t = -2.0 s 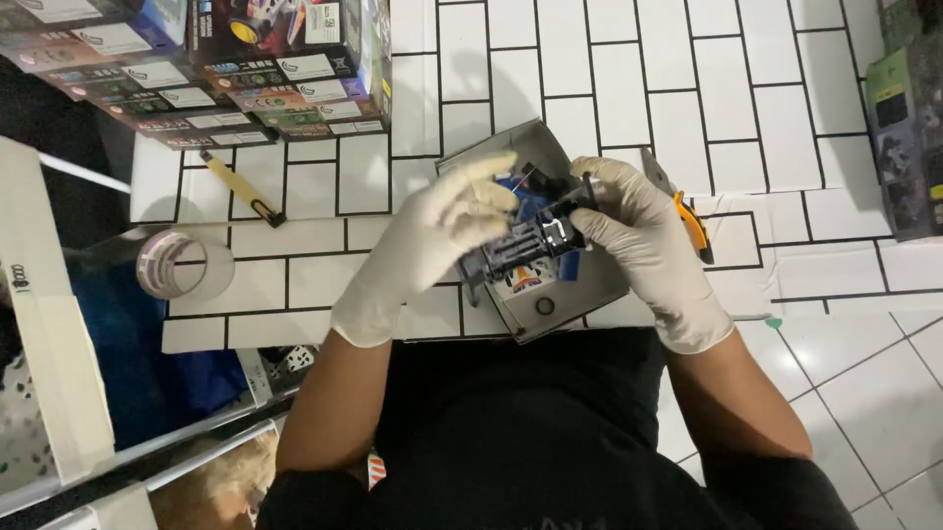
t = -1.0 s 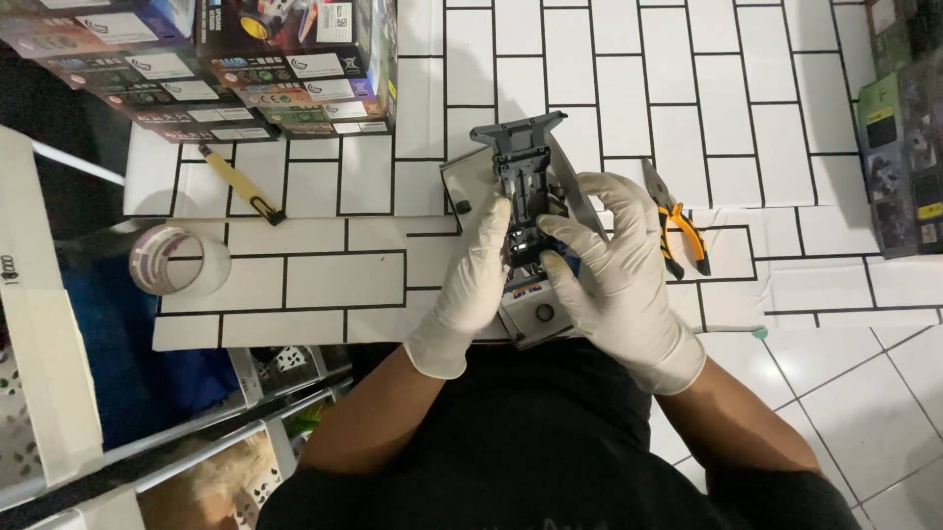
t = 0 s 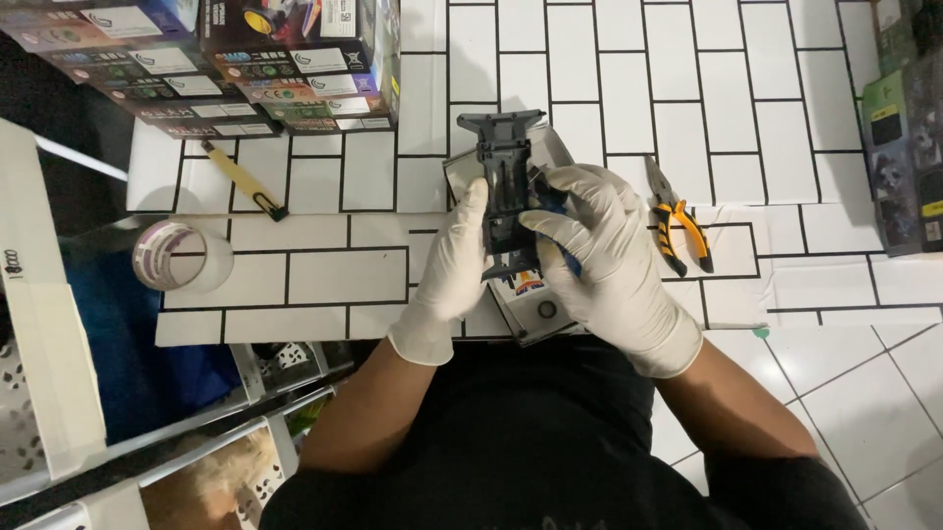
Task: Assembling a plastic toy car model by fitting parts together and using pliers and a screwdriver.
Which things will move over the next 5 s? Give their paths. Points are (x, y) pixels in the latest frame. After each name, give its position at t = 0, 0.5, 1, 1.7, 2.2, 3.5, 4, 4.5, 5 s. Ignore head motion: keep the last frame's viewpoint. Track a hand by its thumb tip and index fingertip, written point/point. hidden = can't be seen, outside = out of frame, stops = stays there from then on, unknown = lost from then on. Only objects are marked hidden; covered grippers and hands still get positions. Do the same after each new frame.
black toy car chassis: (505, 194) (518, 195) (518, 193) (516, 190) (532, 196) (542, 216) stops
cardboard box tray with blue car parts: (530, 258) (530, 258) (530, 258) (530, 258) (530, 258) (532, 232) (558, 209) (587, 200) (548, 195)
left hand: (492, 197)/(497, 184) (497, 200)/(500, 185) (498, 195)/(497, 179) (514, 211)/(508, 181) (521, 209)/(512, 169) (494, 246)/(450, 235) (496, 196)/(485, 191) (526, 160)/(522, 154) (483, 163)/(472, 153)
right hand: (551, 231)/(525, 220) (526, 242)/(517, 219) (521, 231)/(525, 229) (520, 215)/(517, 225) (524, 231)/(528, 235) (590, 225)/(606, 224) (616, 217)/(625, 200) (653, 205)/(662, 204) (626, 191)/(623, 191)

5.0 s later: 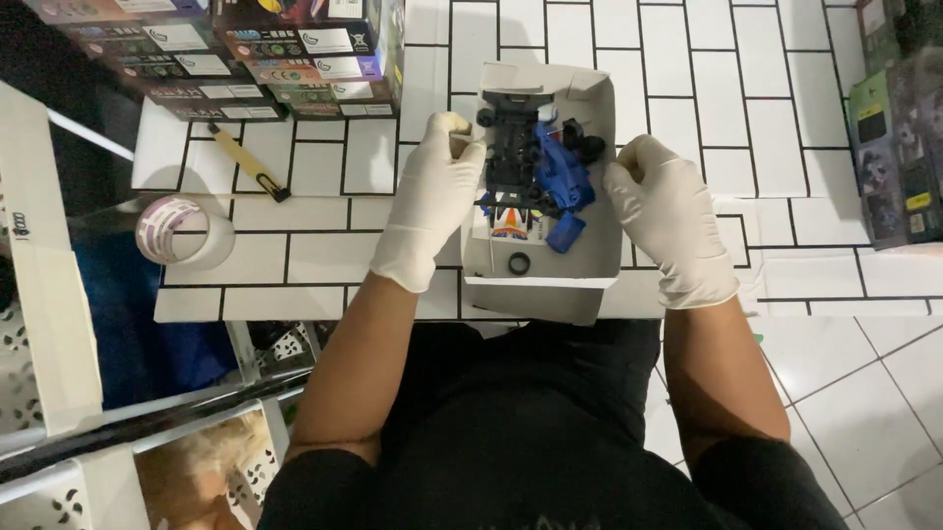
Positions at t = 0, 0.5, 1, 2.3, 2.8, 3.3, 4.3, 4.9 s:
cardboard box tray with blue car parts: (542, 177) (377, 225) (513, 185) (497, 270) (477, 245) hidden hidden hidden
printed toy car box lid: (538, 303) (542, 215) (685, 102) (520, 178) (537, 173) (547, 173) stops
left hand: (479, 143)/(468, 134) (312, 207)/(306, 190) (474, 178)/(469, 163) (464, 288)/(434, 242) (492, 260)/(477, 261) (489, 267)/(464, 227) (503, 272)/(504, 225) (503, 269)/(507, 220)
right hand: (617, 176)/(615, 177) (474, 310)/(471, 227) (721, 246)/(738, 235) (590, 219)/(592, 208) (584, 225)/(587, 217) (575, 240)/(597, 228) (604, 285)/(637, 228) (571, 272)/(584, 241)

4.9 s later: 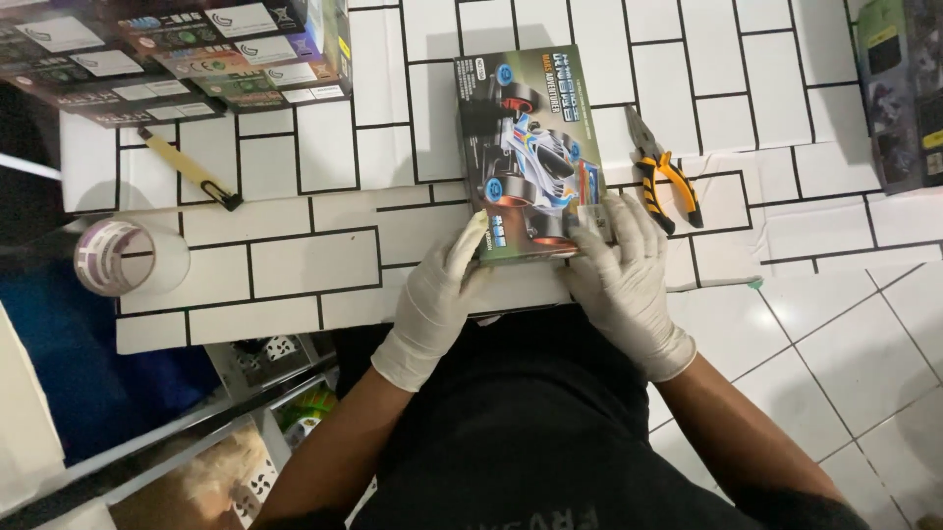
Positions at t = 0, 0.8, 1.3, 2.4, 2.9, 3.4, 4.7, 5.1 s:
printed toy car box lid: (529, 153) (532, 143) (529, 141) outside outside stops
cardboard box tray with red car parts: hidden hidden hidden hidden outside outside (502, 194) (502, 207)
red toy car body shell: hidden hidden hidden hidden hidden outside (483, 177) (488, 170)
left hand: (487, 266)/(485, 214) (478, 250)/(465, 207) (489, 258)/(486, 191) (159, 50)/outside (347, 75)/(353, 75) (573, 168)/(570, 146) (483, 226)/(441, 178) (443, 215)/(443, 175)
right hand: (561, 261)/(572, 230) (514, 262)/(498, 226) (536, 238)/(559, 175) outside (489, 31)/(478, 38) outside (529, 273)/(510, 270) (534, 210)/(511, 158)

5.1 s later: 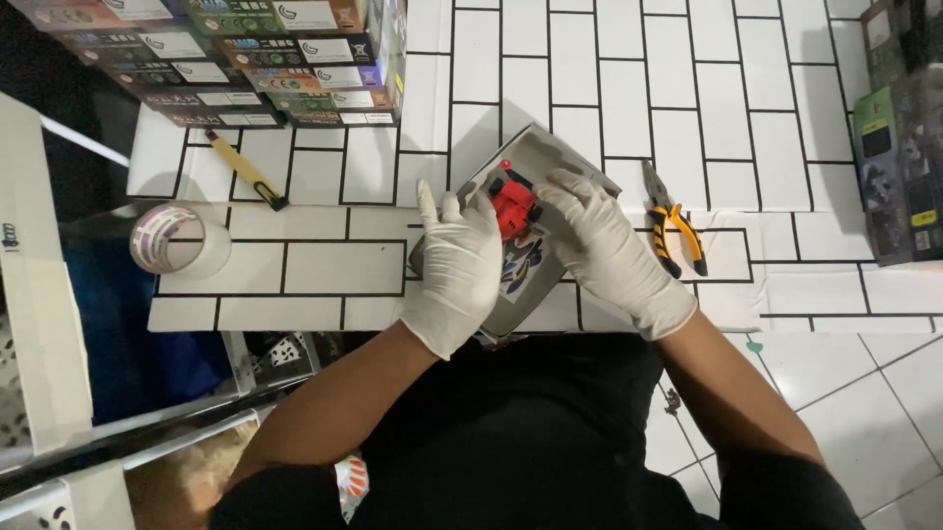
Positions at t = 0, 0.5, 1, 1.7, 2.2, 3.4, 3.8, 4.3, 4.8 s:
black toy car chassis with wheels and motor: (505, 209) (523, 213) (519, 194) (499, 228) (493, 234) (510, 259) (507, 265) (507, 258) (495, 194)
red toy car body shell: (510, 206) (524, 208) (522, 198) (504, 233) (497, 241) (509, 262) (504, 267) (506, 264) (487, 188)
red toy car rear wing: hidden hidden hidden (503, 267) (497, 272) (509, 289) (506, 291) (507, 286) (504, 228)
left hand: (470, 238)/(475, 202) (502, 217)/(526, 166) (521, 183)/(514, 160) (519, 200)/(520, 191) (515, 212)/(514, 211) (540, 226)/(539, 225) (542, 230)/(538, 233) (534, 227)/(530, 233) (504, 148)/(505, 159)
right hand: (554, 243)/(539, 193) (529, 238)/(525, 169) (512, 237)/(533, 179) (541, 171)/(539, 180) (550, 210)/(552, 192) (544, 190)/(543, 187) (535, 193)/(535, 182) (545, 188)/(539, 180) (525, 254)/(531, 250)

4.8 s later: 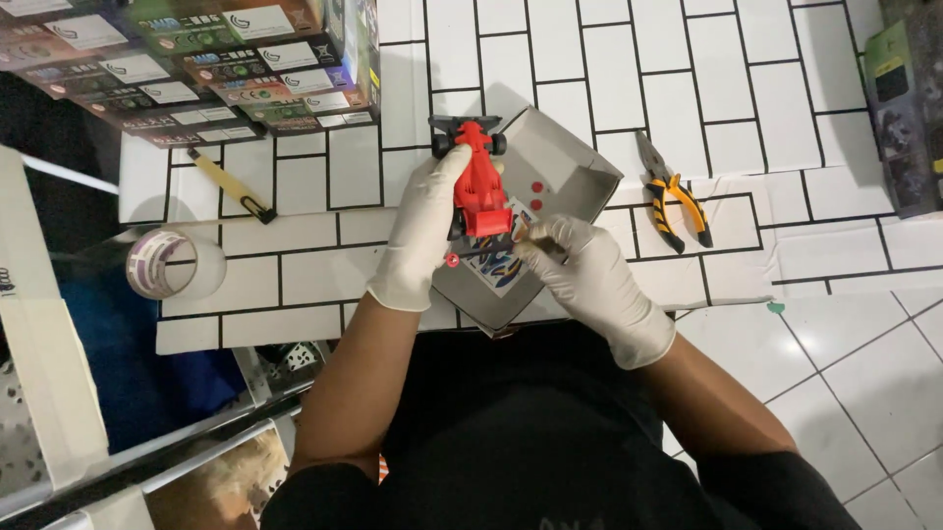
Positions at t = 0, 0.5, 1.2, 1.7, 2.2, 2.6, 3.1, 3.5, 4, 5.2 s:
black toy car chassis with wheels and motor: (476, 188) (473, 186) (492, 175) (491, 172) (485, 176) (483, 172) (489, 177) (498, 180) (496, 182) (462, 186)
red toy car body shell: (477, 177) (477, 175) (498, 166) (497, 162) (491, 169) (486, 166) (501, 183) (509, 187) (503, 187) (469, 188)
red toy car rear wing: (489, 222) (492, 221) (522, 206) (521, 200) (516, 220) (516, 225) (531, 240) (536, 245) (535, 248) (525, 214)
left hand: (479, 140)/(484, 150) (470, 141)/(480, 143) (484, 141)/(496, 141) (480, 136)/(478, 133) (502, 156)/(494, 149) (520, 178)/(505, 155) (523, 211)/(499, 159) (527, 215)/(503, 163) (539, 211)/(524, 166) (470, 177)/(475, 152)
right hand: (515, 246)/(522, 241) (512, 252)/(519, 225) (493, 257)/(499, 252) (490, 253)/(500, 236) (504, 239)/(508, 194) (499, 251)/(509, 202) (505, 251)/(530, 226) (518, 258)/(543, 239) (518, 253)/(537, 232) (523, 239)/(535, 210)

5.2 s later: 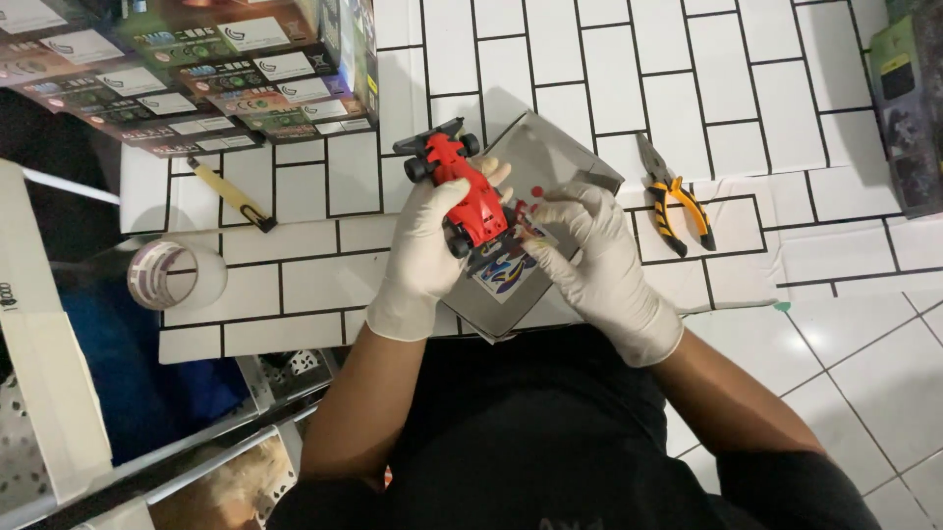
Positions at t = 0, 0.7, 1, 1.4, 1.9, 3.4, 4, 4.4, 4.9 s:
black toy car chassis with wheels and motor: (461, 193) (459, 194) (445, 196) (478, 215) (463, 213) (491, 229) (493, 251) (492, 245) (493, 238)
red toy car body shell: (469, 194) (464, 196) (453, 197) (483, 217) (531, 206) (527, 179) stops
red toy car rear wing: (525, 221) (527, 230) (524, 223) (530, 234) hidden (544, 226) (534, 220) (528, 217) (537, 223)
left hand: (469, 184)/(474, 158) (472, 181)/(468, 160) (439, 170)/(448, 158) (448, 174)/(467, 185) (419, 161)/(480, 176) (474, 242)/(475, 206) (489, 236)/(501, 229) (485, 235)/(498, 226) (478, 233)/(485, 222)
right hand: (523, 246)/(535, 217) (508, 241)/(519, 235) (531, 239)/(539, 217) (492, 264)/(511, 211) (535, 240)/(552, 195) (544, 236)/(539, 208) (501, 225)/(499, 217) (505, 214)/(505, 192) (514, 219)/(513, 210)

